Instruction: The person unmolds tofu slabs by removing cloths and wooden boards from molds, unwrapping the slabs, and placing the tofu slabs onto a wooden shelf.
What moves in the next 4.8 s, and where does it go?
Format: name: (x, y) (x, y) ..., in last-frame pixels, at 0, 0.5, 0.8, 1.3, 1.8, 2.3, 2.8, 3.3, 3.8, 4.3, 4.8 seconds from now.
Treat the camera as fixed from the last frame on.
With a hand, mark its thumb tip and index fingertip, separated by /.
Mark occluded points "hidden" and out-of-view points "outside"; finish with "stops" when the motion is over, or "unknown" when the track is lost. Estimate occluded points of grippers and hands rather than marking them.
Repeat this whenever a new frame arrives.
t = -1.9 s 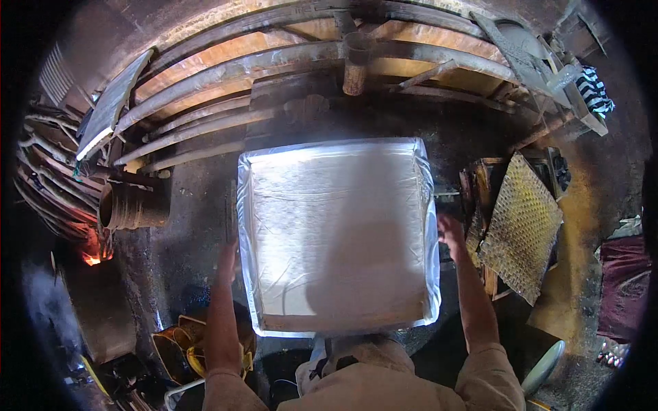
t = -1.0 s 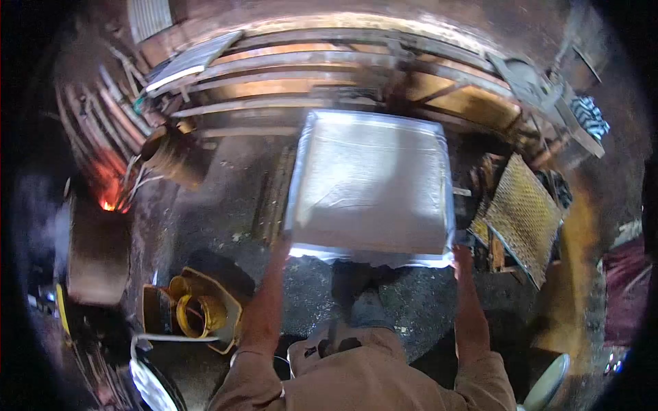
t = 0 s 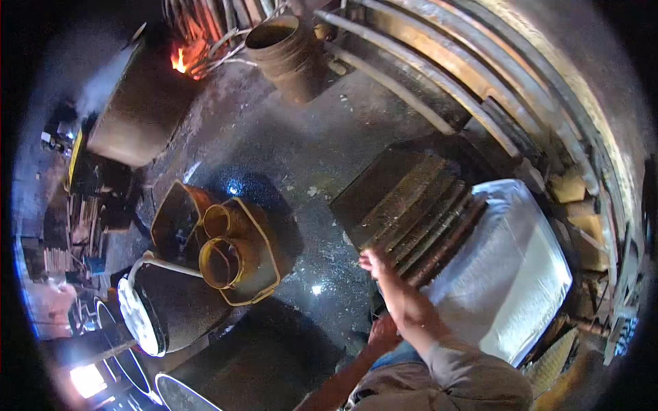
dark wooden board with battens: (386, 197) (386, 197) (384, 177) (444, 225) (472, 334) (498, 301) (495, 292) (494, 286) (489, 294) stops
white cloth: (499, 272) (499, 272) (499, 272) (499, 272) (499, 272) (499, 272) (499, 272) (499, 272) (480, 281) (461, 248) (469, 267)
left hand: (406, 332)/(400, 317) (399, 321)/(391, 303) (405, 329)/(398, 309) (324, 305)/(343, 298) (414, 348)/(407, 336) (473, 319)/(457, 310) (502, 293)/(501, 272) (499, 289)/(507, 266) (430, 289)/(428, 280) (401, 318)/(399, 316) (458, 372)/(454, 364)
right hand: (365, 250)/(363, 249) (352, 233)/(355, 236) (364, 205)/(371, 202) (559, 295)/(561, 275) outside (518, 380)/(513, 380) (535, 350)/(545, 347) (528, 328)/(543, 321) (511, 202)/(515, 192) (503, 160)/(503, 160) (547, 236)/(544, 233)

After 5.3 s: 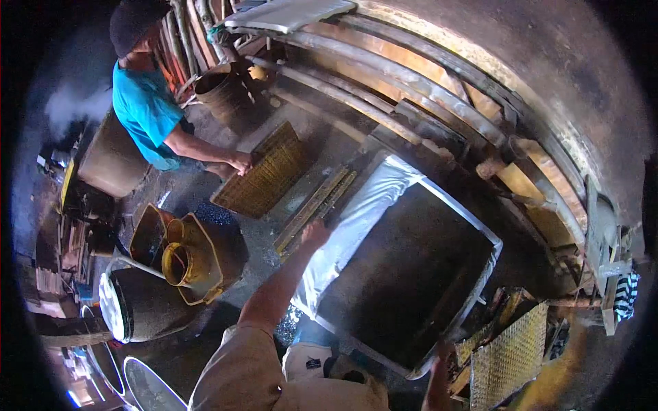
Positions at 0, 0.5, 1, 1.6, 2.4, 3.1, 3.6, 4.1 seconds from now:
dark wooden board with battens: (403, 273) (425, 298) (430, 313) (435, 316) hidden hidden hidden hidden
square wooden tofu mold: (396, 269) (418, 296) (424, 312) (430, 317) (378, 268) (379, 265) (374, 274) (374, 274)
white cloth: (355, 231) (390, 268) (418, 278) (403, 292) (348, 351) (355, 340) (338, 367) (385, 281)
left hand: (337, 225)/(322, 224) (373, 265)/(360, 264) (458, 326)/(460, 306) (467, 379)/(475, 354) (315, 315)/(329, 312) (261, 293)/(256, 281) (300, 367)/(304, 363) (255, 296)/(260, 291)
right hand: (437, 339)/(444, 335) (445, 376)/(450, 369) (467, 386)/(459, 379) (483, 374)/(478, 368) (266, 325)/(287, 299) (368, 335)/(380, 321) (401, 387)/(410, 381) (453, 347)/(456, 344)

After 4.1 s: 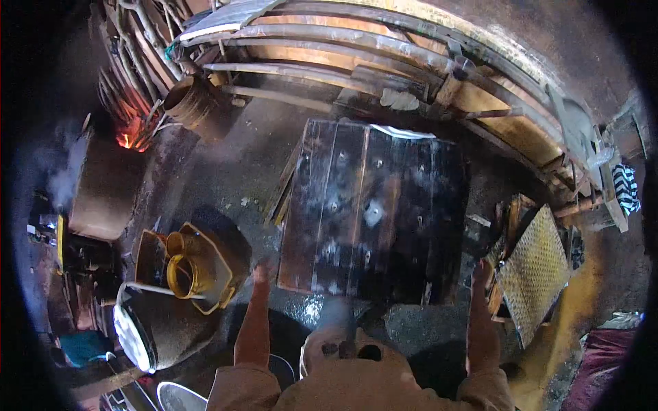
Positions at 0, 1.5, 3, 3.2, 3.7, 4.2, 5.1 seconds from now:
square wooden tofu mold: (372, 211) (380, 206) (624, 318) (609, 300) (580, 277) (583, 290) (573, 319)
left hand: (265, 261)/(269, 256) (304, 198)/(302, 191) (589, 287)/(594, 289) (566, 295)/(578, 302) (522, 322)/(521, 297) (528, 302)/(528, 279) (314, 238)/(308, 229)
right hand: (473, 261)/(475, 258) (461, 221)/(451, 224) unknown

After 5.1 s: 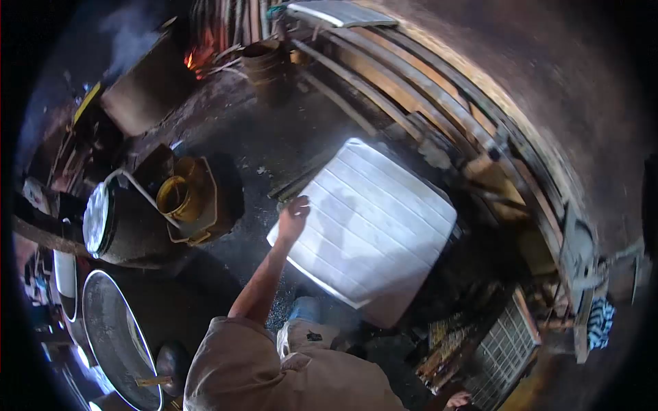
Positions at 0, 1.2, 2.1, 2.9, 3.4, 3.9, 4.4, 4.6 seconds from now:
white cloth: (365, 228) (342, 207) (395, 238) (488, 302) (465, 302) (463, 291) stops
left hand: (311, 212)/(310, 203) (248, 208)/(248, 209) (368, 318)/(373, 310) outside (437, 387)/(436, 381) (268, 222)/(268, 218) (287, 212)/(291, 210) (315, 194)/(313, 188)
right hand: (464, 346)/(470, 346) (334, 109)/(334, 106) (478, 189)/(471, 185) (590, 310)/(589, 299) (545, 290)/(540, 285) (413, 307)/(413, 304) (413, 288)/(416, 287) (423, 263)/(425, 263)

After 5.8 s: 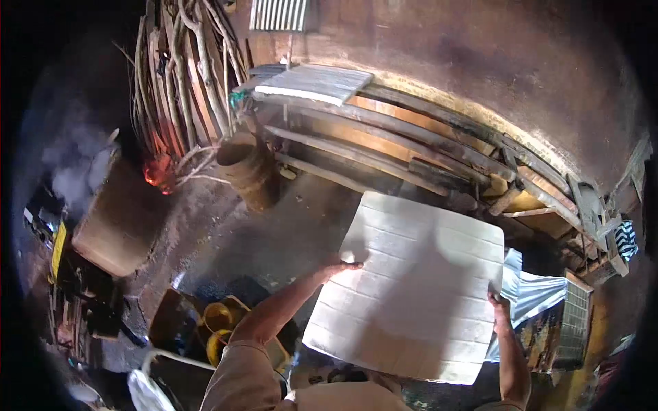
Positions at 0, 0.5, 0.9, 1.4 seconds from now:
white tofu slab: (411, 286) (327, 230) (359, 172) (397, 119)
left hand: (356, 264)/(347, 257) (266, 200)/(266, 193) (314, 130)/(316, 133) (362, 81)/(357, 88)
right hand: (490, 294)/(488, 297) (415, 242)/(418, 247) (435, 188)/(438, 192) (455, 127)/(456, 129)

